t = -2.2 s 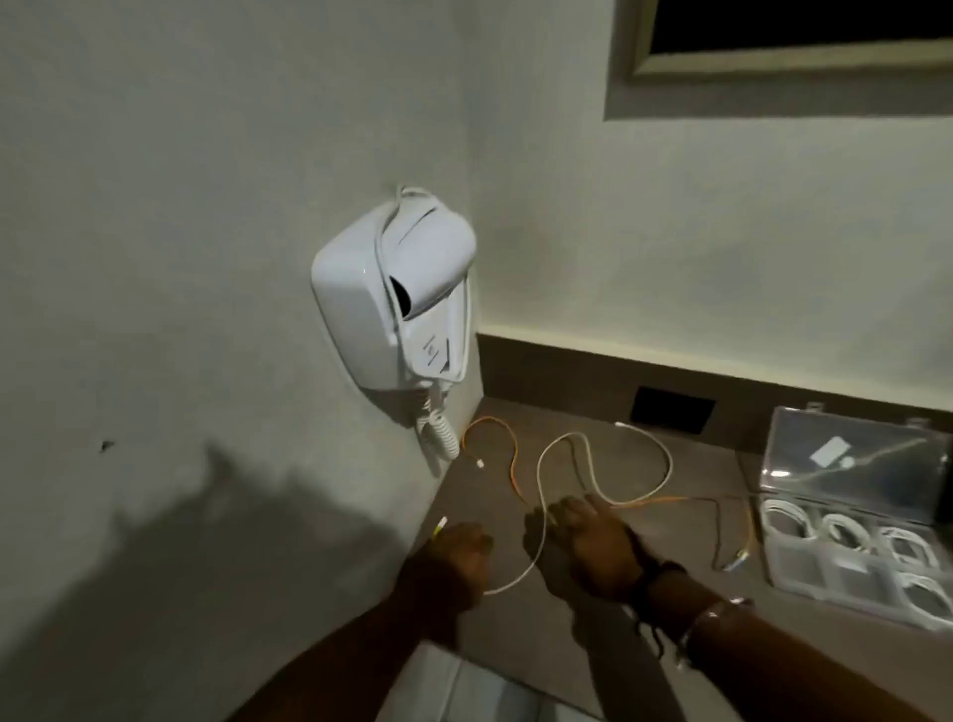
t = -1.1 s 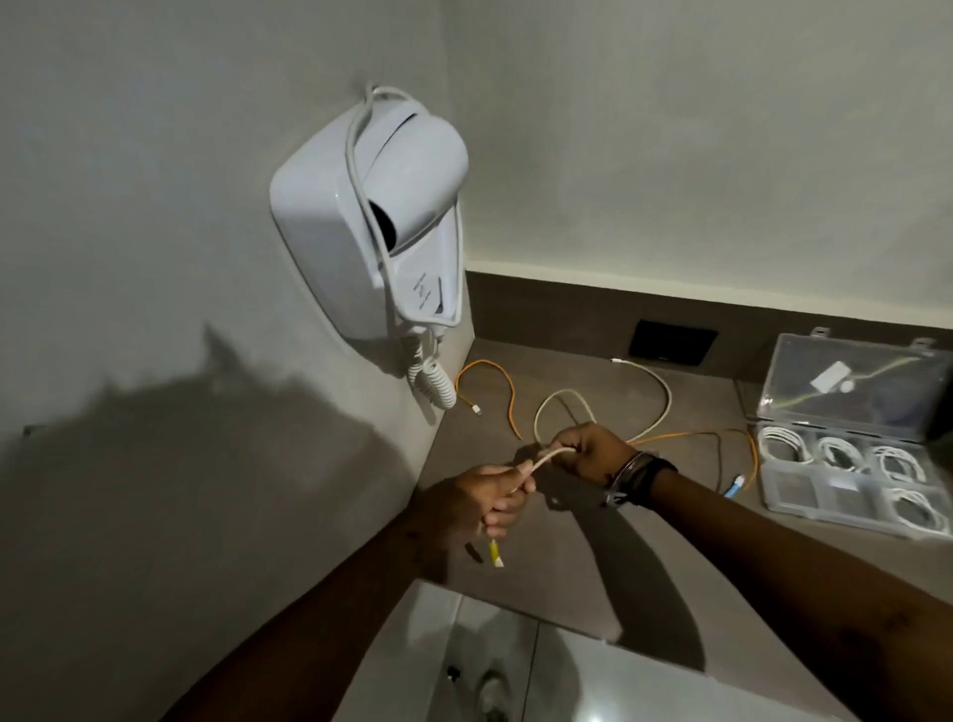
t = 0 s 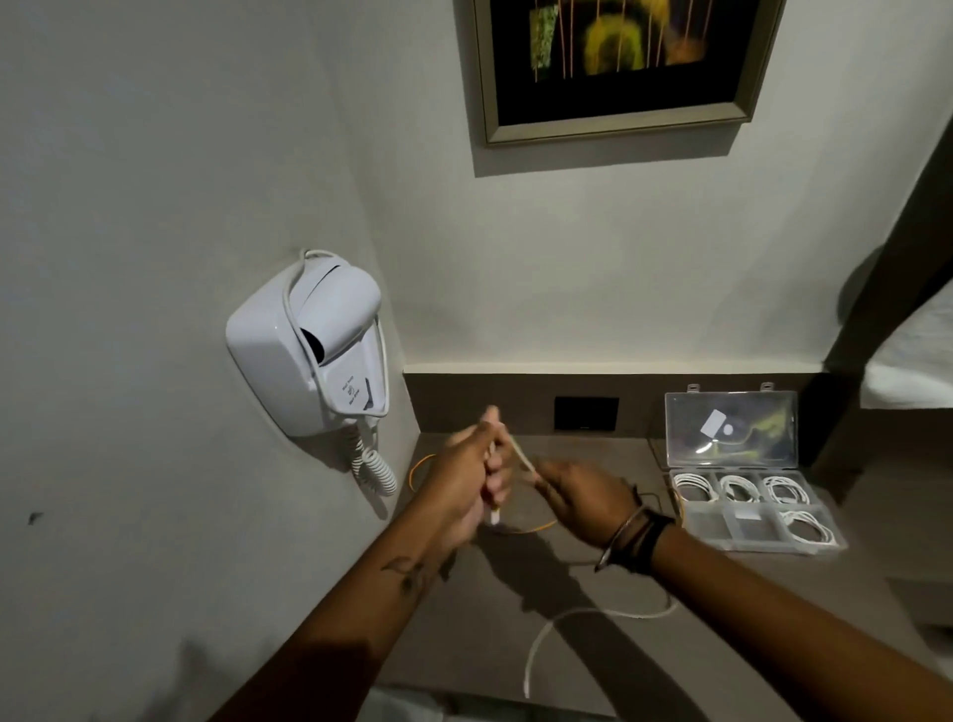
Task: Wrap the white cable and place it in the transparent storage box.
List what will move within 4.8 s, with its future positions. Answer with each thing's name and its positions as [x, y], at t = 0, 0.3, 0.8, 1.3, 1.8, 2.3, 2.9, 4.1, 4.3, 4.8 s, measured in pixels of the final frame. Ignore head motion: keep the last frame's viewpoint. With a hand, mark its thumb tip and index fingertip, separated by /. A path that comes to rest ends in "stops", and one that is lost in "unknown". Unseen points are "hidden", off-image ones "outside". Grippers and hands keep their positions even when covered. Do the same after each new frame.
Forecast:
off-white cable with yellow end: [524, 462] [509, 502] [507, 485] [555, 447] [575, 475] [560, 414] [581, 528] [597, 494] [593, 475] [590, 480]
left hand: [495, 409]/[503, 439] [499, 446]/[516, 469] [496, 404]/[513, 424] [526, 393]/[534, 444] [576, 413]/[564, 489] [542, 362]/[547, 424] [585, 427]/[580, 505] [596, 435]/[595, 470] [583, 430]/[595, 453] [589, 399]/[580, 470]
right hand: [532, 476]/[533, 480] [512, 501]/[519, 500] [521, 528]/[530, 538] [559, 435]/[557, 437] [579, 440]/[585, 438] [544, 481]/[554, 513] [570, 475]/[575, 470] [604, 429]/[625, 437] [605, 440]/[601, 434] [599, 461]/[578, 461]

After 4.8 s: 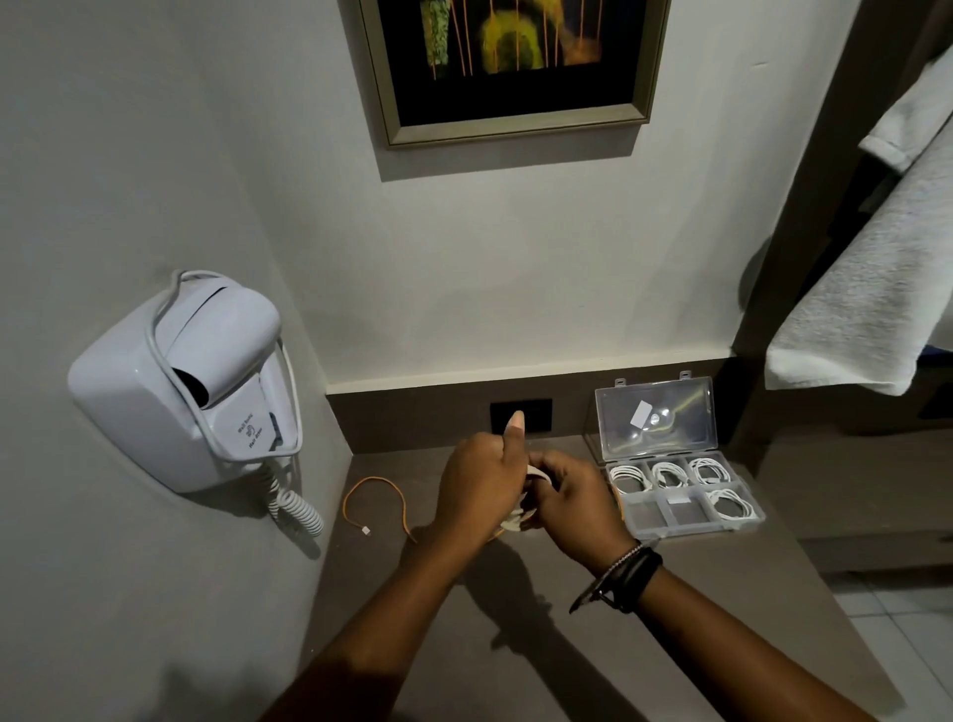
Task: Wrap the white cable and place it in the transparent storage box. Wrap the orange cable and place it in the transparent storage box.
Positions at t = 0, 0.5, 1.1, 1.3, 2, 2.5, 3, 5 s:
off-white cable with yellow end: [526, 499] [545, 510] [651, 461] [659, 450] [676, 470] [659, 500] [649, 510] [643, 522]
orange cable: [405, 517] [405, 517] [405, 517] [405, 517] [405, 517] [405, 517] [405, 517] [446, 461]
left hand: [518, 413]/[515, 489] [548, 436]/[538, 497] [642, 419]/[650, 447] [645, 419]/[655, 439] [675, 460]/[678, 475] [641, 492]/[643, 501] [631, 502]/[634, 512] [388, 558]/[387, 538]
right hand: [534, 476]/[512, 479] [543, 508]/[545, 508] [650, 456]/[650, 455] [659, 431]/[655, 435] [687, 449]/[681, 459] [663, 490]/[654, 481] [658, 507]/[654, 503] [436, 545]/[435, 541]

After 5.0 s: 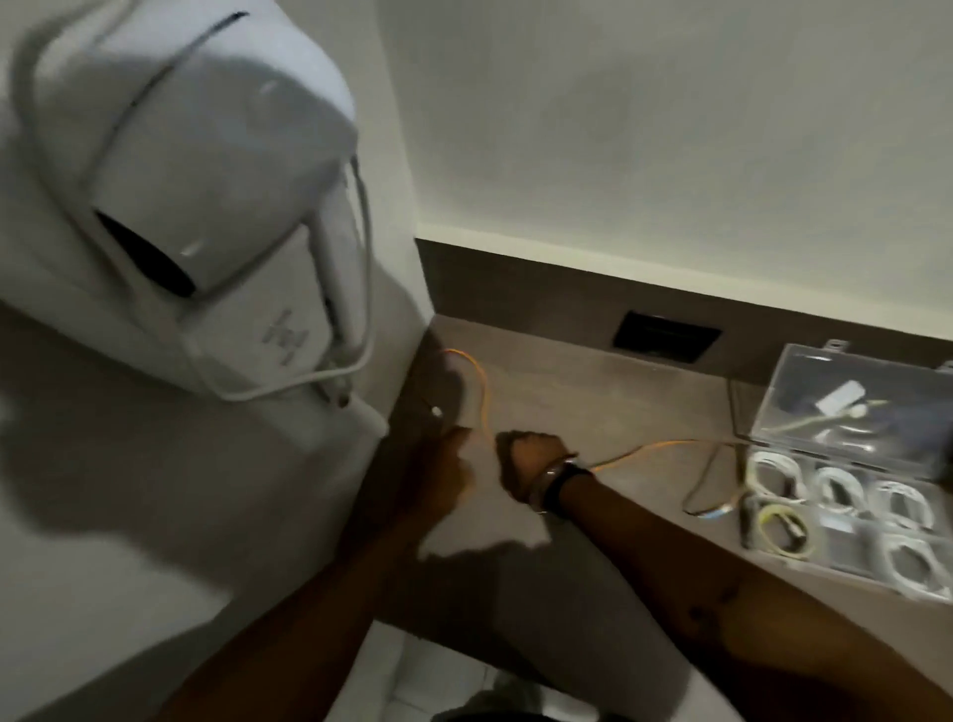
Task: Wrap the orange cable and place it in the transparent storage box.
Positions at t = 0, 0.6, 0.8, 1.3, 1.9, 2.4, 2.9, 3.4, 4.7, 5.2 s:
orange cable: [596, 466] [655, 356] [704, 413] [626, 694] outside outside outside outside outside outside
left hand: [455, 456]/[457, 430] [502, 407]/[500, 447] [514, 415]/[532, 438] [574, 395]/[627, 431] outside unknown
right hand: [512, 465]/[511, 456] [696, 350]/[693, 360] [785, 428]/[767, 419] outside outside outside outside outside outside outside

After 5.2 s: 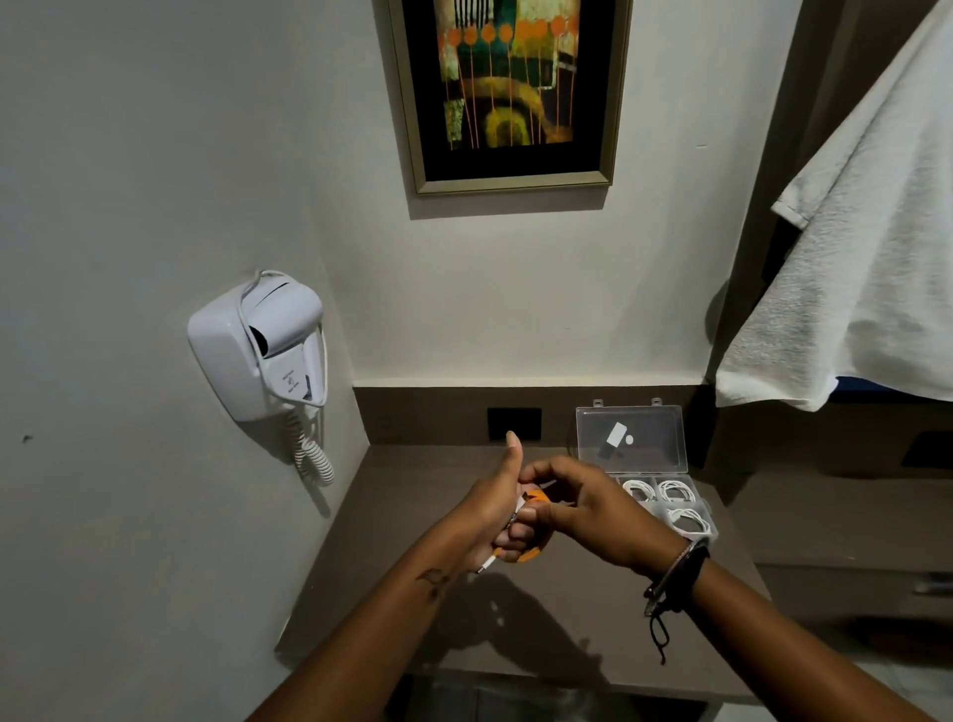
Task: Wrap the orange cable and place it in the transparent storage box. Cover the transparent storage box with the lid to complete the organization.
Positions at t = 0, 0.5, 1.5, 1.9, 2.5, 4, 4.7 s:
orange cable: [529, 524] [519, 548] [533, 548] [536, 556] [570, 526] [642, 512] [650, 516]
left hand: [516, 432]/[530, 514] [501, 454]/[527, 509] [516, 480]/[518, 518] [536, 478]/[524, 518] [578, 455]/[567, 506] [634, 513]/[635, 523] [572, 414]/[582, 429]
right hand: [524, 512]/[519, 481] [516, 522]/[516, 521] [539, 509]/[522, 531] [539, 510]/[528, 533] [568, 503]/[556, 517] [649, 520]/[656, 519] [687, 441]/[677, 445]

